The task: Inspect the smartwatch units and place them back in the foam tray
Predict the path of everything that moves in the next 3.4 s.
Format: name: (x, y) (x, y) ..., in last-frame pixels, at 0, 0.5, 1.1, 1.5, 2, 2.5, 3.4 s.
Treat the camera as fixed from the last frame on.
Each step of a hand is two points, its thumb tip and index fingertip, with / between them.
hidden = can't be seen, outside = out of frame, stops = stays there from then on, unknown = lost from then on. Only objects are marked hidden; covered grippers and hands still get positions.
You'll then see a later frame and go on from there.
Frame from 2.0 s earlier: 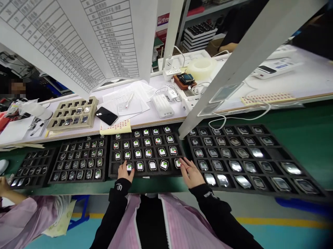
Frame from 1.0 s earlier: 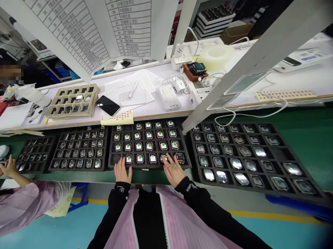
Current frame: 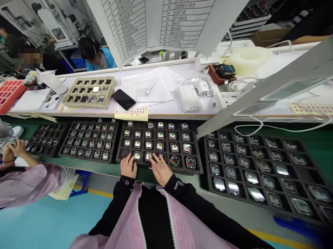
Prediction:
left hand: (134, 162)/(135, 156) (134, 163)/(136, 156) (125, 149)/(123, 143) (125, 149)/(124, 142) (125, 149)/(125, 143) (125, 148)/(123, 141) (124, 147)/(121, 140)
right hand: (153, 166)/(148, 157) (154, 161)/(150, 150) (149, 151)/(145, 144) (143, 151)/(139, 143) (138, 149)/(135, 142) (161, 151)/(158, 146) (173, 152)/(171, 146)

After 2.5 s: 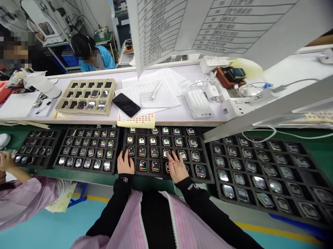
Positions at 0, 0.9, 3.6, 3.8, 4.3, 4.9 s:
black foam tray of smartwatches: (160, 141) (160, 141) (158, 150) stops
left hand: (130, 158)/(127, 150) (129, 157)/(125, 149) (122, 159)/(122, 163) unknown
right hand: (170, 161)/(165, 154) (183, 162)/(179, 154) (197, 160)/(196, 149) (195, 160)/(192, 149) (181, 160)/(178, 150) (167, 160)/(163, 150)

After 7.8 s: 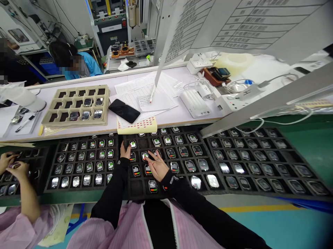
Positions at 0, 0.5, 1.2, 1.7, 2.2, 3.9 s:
left hand: (129, 145)/(124, 140) (129, 145)/(124, 140) (124, 145)/(123, 141) (123, 145)/(123, 141) (123, 145)/(123, 141) (3, 155)/(18, 158)
right hand: (150, 162)/(143, 157) (153, 158)/(146, 152) (159, 145)/(154, 142) (173, 145)/(166, 141) (179, 145)/(173, 139) (189, 146)/(180, 141)

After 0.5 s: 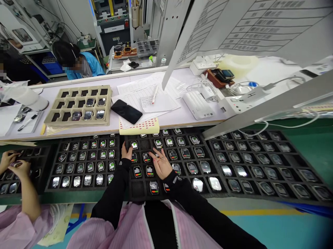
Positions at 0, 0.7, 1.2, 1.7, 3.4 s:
left hand: (131, 146)/(125, 141) (125, 145)/(124, 141) (125, 145)/(124, 141) (124, 145)/(124, 142) (5, 154)/(20, 157)
right hand: (154, 159)/(148, 153) (161, 146)/(155, 143) (175, 146)/(168, 142) (181, 147)/(175, 141) (191, 148)/(182, 143)

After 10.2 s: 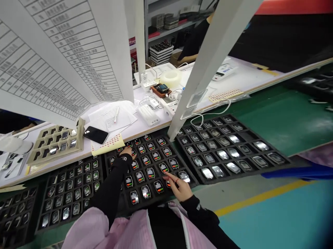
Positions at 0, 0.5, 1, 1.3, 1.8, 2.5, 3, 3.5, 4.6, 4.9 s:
square smartwatch unit: (133, 153) (137, 156) (133, 171) (138, 172) (142, 173) (146, 178) (135, 158) (131, 156) stops
left hand: (136, 156)/(133, 151) (138, 154)/(137, 155) (134, 174)/(133, 166) (139, 178)/(136, 168) (143, 180)/(141, 167) (148, 185)/(144, 171) (119, 190)/(117, 182) (118, 205)/(121, 197) (132, 216)/(134, 202) (135, 216)/(135, 202)
right hand: (169, 179)/(163, 172) (152, 168)/(148, 163) (141, 168)/(138, 168) (143, 172)/(141, 170) (145, 172)/(144, 171) (147, 186)/(141, 171) (135, 163)/(134, 154) (131, 160)/(131, 151) (158, 201)/(149, 190) (158, 200)/(148, 190)

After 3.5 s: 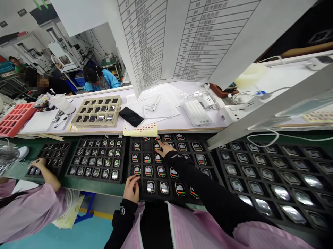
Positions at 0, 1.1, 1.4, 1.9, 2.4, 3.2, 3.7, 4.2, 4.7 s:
left hand: (135, 182)/(139, 177) (145, 197)/(150, 187) (149, 199)/(152, 188) (148, 195)/(144, 184) (146, 184)/(141, 178) (150, 187)/(141, 175) (149, 185)/(141, 173) (146, 181)/(141, 172) (144, 179)/(141, 171)
right hand: (157, 149)/(158, 140) (179, 197)/(171, 183) (180, 197)/(172, 183) (186, 184)/(176, 172) (195, 178)/(182, 168) (177, 202)/(166, 192) (189, 206)/(180, 191) (192, 205)/(184, 189) (213, 207)/(214, 191)

